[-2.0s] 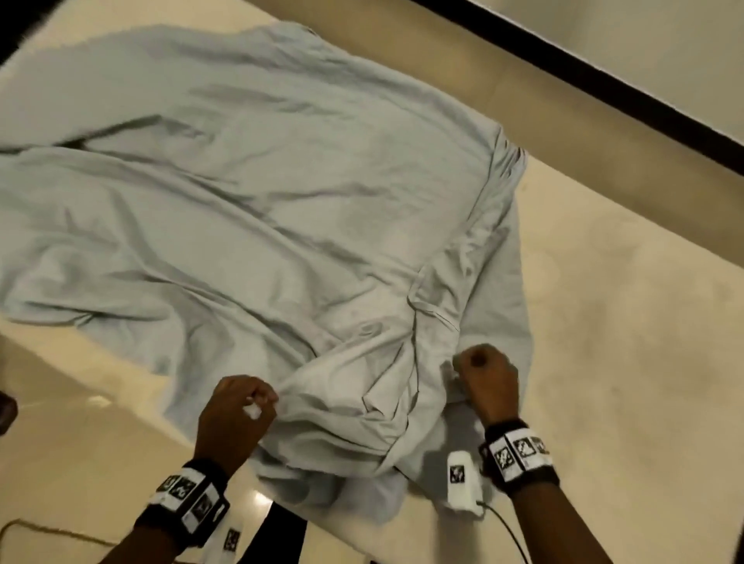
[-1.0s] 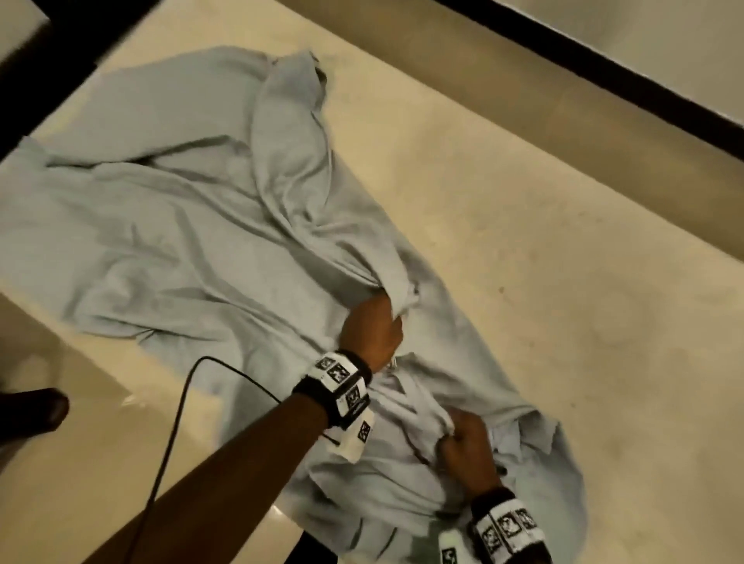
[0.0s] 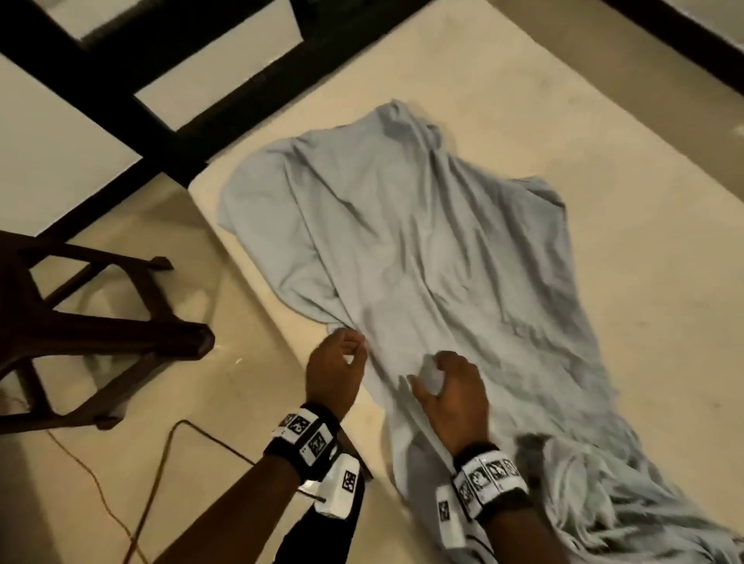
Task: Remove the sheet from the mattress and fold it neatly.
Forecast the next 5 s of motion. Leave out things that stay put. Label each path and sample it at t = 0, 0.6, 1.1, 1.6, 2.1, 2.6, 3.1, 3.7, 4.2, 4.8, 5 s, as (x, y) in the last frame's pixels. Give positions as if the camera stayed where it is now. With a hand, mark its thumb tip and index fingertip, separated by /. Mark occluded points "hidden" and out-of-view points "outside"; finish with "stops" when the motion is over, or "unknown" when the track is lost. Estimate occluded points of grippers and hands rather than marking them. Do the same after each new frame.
light blue-gray bed sheet: (465, 308) (450, 297) (555, 388) (567, 388) (598, 393) (556, 383) (567, 381) (579, 430) outside (593, 443) (615, 460)
left hand: (364, 344)/(363, 343) (308, 256)/(285, 262) (574, 509)/(575, 486) (540, 384)/(510, 328) (587, 527)/(557, 516) (405, 403)/(389, 392) (549, 508)/(538, 467) (527, 464)/(530, 430) (658, 499)/(645, 489) outside/(603, 541) (585, 557)/(584, 532)
right hand: (410, 382)/(434, 365) (458, 377)/(436, 359) (636, 477)/(640, 477) (577, 446)/(619, 427) (627, 421)/(612, 430) (660, 438)/(659, 443) (561, 461)/(571, 432) outside outside outside outside

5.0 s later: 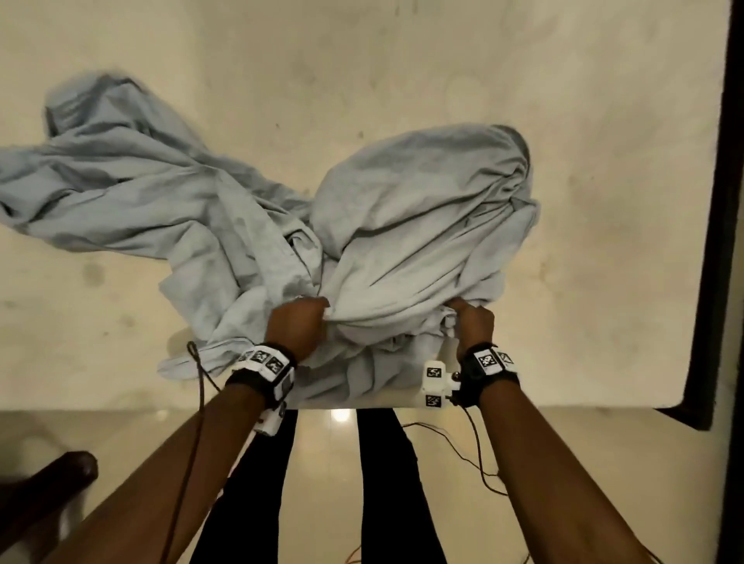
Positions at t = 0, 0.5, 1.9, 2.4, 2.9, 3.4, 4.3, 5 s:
light blue-gray bed sheet: (302, 244) (300, 208) (250, 267) (207, 275) (212, 288) (252, 260) (106, 387) hidden
left hand: (329, 319)/(329, 303) (256, 181)/(219, 180) (27, 331)/(12, 336) (161, 366)/(129, 338) (258, 403)/(253, 351) (274, 384)/(278, 379) (211, 403)/(239, 407) unknown
right hand: (445, 302)/(451, 309) (570, 277)/(558, 287) (498, 321)/(482, 292) (399, 352)/(385, 348) (327, 384)/(310, 383) (369, 333)/(388, 336) (607, 525)/(520, 441) outside

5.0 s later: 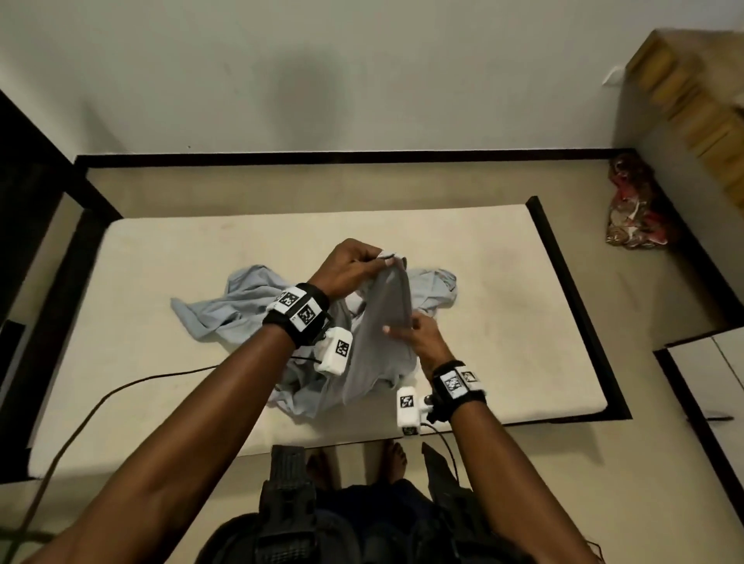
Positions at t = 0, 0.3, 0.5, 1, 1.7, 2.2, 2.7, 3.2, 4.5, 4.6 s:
light blue-gray bed sheet: (366, 331) (348, 329) (342, 329) (297, 321) (294, 311) (332, 324) (341, 334) (342, 341) (358, 349) (359, 349)
left hand: (392, 261)/(379, 281) (353, 240)/(331, 277) (335, 280)/(306, 317) (387, 334)/(369, 326) (367, 279)/(351, 300) (335, 282)/(332, 307) (343, 300)/(348, 294) (350, 306)/(355, 296) (365, 316)/(373, 304) (366, 315)/(372, 303)
right hand: (386, 330)/(388, 318) (425, 324)/(419, 328) (436, 322)/(428, 330) (399, 294)/(392, 295) (351, 330)/(353, 325) (423, 285)/(425, 282) (359, 300)/(360, 298) (358, 302)/(361, 294) (376, 311)/(378, 306) (376, 310)/(378, 305)

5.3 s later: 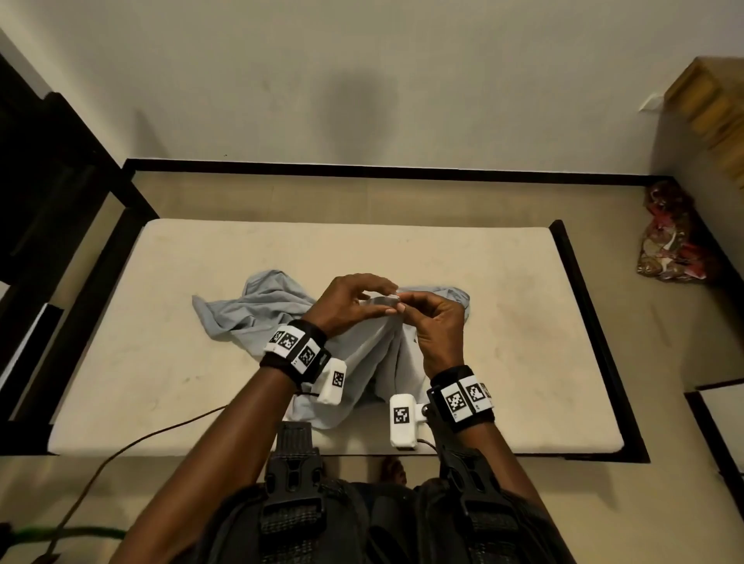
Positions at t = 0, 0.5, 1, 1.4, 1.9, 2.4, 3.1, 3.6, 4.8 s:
light blue-gray bed sheet: (355, 343) (346, 326) (284, 290) (278, 297) (263, 294) (265, 279) (264, 277) (269, 272) (276, 309)
left hand: (393, 311)/(394, 296) (407, 250)/(406, 247) (352, 202)/(354, 203) (324, 173)/(327, 172) (300, 147)/(305, 144) (275, 109)/(281, 109) (250, 69)/(251, 69) (242, 61)/(247, 55) (331, 265)/(342, 239)
right hand: (400, 308)/(400, 299) (417, 271)/(423, 272) (345, 263)/(379, 251) (336, 283)/(334, 285) (332, 293)/(321, 290) (353, 296)/(345, 290) (363, 295)/(367, 286) (362, 288)/(373, 291) (332, 261)/(335, 257)

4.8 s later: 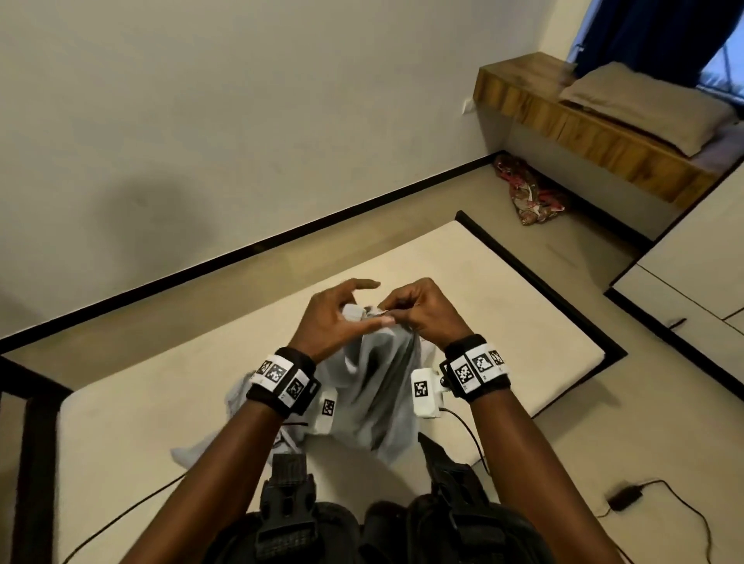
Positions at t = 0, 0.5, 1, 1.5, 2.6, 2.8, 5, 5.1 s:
light blue-gray bed sheet: (355, 390) (367, 392) (348, 365) (353, 334) (340, 323) (338, 334) (366, 338) (361, 340)
left hand: (389, 320)/(380, 294) (401, 310)/(381, 321) (370, 253)/(349, 267) (375, 199)/(349, 224) (265, 130)/(249, 168) (281, 144)/(271, 177) (319, 154)/(301, 188) (322, 156)/(303, 190)
right hand: (380, 318)/(379, 314) (410, 338)/(414, 323) (371, 350)/(374, 347) (403, 322)/(401, 316) (442, 349)/(450, 379) (448, 401)/(456, 405) unknown

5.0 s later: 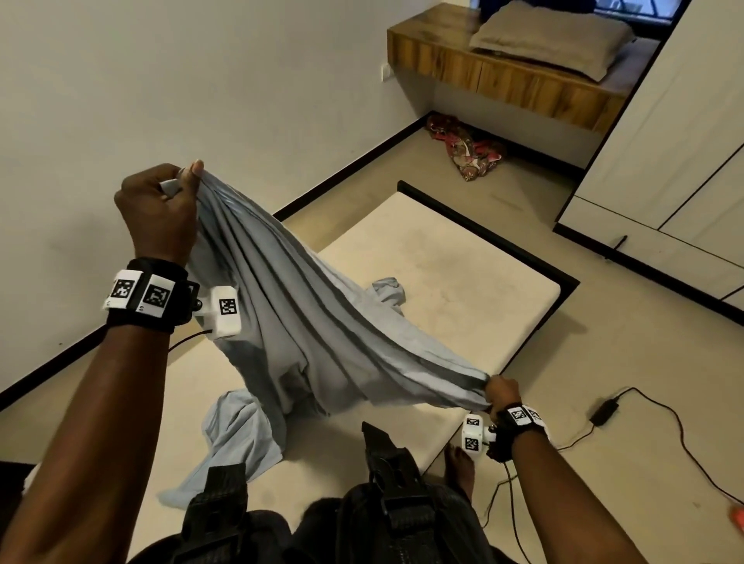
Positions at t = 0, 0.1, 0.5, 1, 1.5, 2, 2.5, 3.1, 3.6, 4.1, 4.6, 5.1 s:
light blue-gray bed sheet: (302, 337) (305, 339) (315, 338) (316, 339) (318, 335) (325, 335) (323, 333) (322, 330) (319, 327) (327, 324) (354, 342) (307, 372)
left hand: (191, 154)/(187, 196) (194, 155)/(188, 197) (225, 162)/(216, 202) (235, 163)/(223, 203) (232, 159)/(223, 199) (244, 161)/(238, 197) (246, 165)/(238, 203) (236, 162)/(227, 201) (237, 157)/(228, 195) (239, 150)/(229, 190) (344, 201)/(336, 215) (392, 334)/(387, 345)

